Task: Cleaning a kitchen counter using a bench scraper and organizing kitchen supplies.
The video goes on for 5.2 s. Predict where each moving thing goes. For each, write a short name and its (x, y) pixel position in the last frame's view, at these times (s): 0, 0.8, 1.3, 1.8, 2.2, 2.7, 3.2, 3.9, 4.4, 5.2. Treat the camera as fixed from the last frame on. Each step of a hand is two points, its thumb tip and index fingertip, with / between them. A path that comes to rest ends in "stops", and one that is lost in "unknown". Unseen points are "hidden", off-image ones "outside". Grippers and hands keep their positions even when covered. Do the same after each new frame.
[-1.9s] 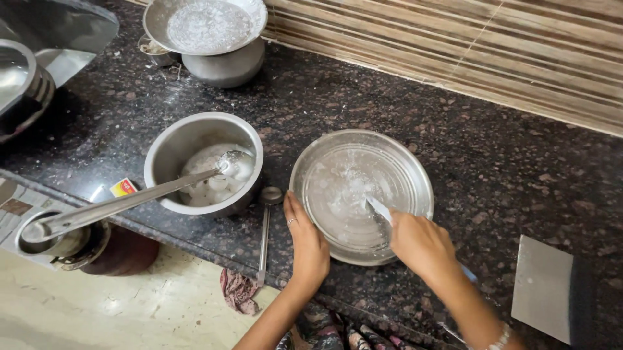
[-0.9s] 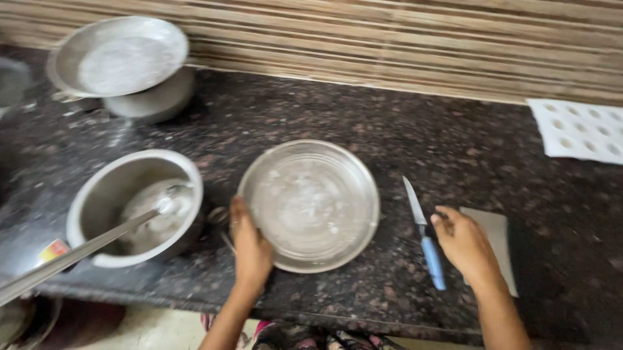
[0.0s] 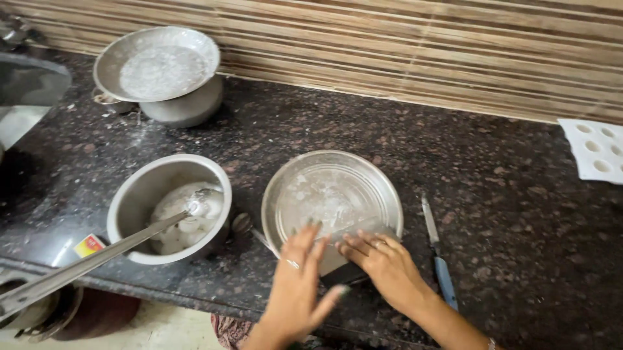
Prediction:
steel bench scraper with black handle: (356, 253) (341, 236) (346, 239) (348, 218) (340, 226) (331, 227) (326, 216) (333, 213) (343, 232) (318, 213)
left hand: (338, 282)/(322, 237) (341, 303)/(340, 264) (343, 306)/(341, 266) (347, 311)/(344, 265) (349, 308)/(343, 268) (348, 302)/(344, 270) (345, 298)/(343, 269) (344, 301)/(344, 264) (347, 301)/(342, 263) (346, 299)/(343, 268)
right hand: (365, 259)/(341, 245) (355, 241)/(329, 220) (357, 243)/(337, 216) (352, 227)/(338, 203) (345, 232)/(331, 209) (336, 230)/(321, 207) (328, 222)/(319, 197) (335, 219)/(318, 205) (356, 237)/(329, 226) (323, 216)/(315, 194)

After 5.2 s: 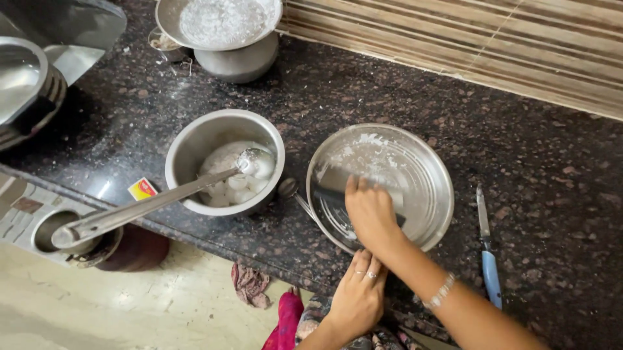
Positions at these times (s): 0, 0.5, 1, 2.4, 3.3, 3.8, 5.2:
steel bench scraper with black handle: (358, 197) (365, 196) (362, 198) (372, 181) (378, 196) (383, 217) (386, 190)
right hand: (364, 201)/(358, 177) (366, 204)/(363, 183) (365, 211)/(362, 187) (363, 185)/(369, 168) (368, 202)/(366, 205) (371, 214)/(371, 216) (395, 196)/(389, 180)

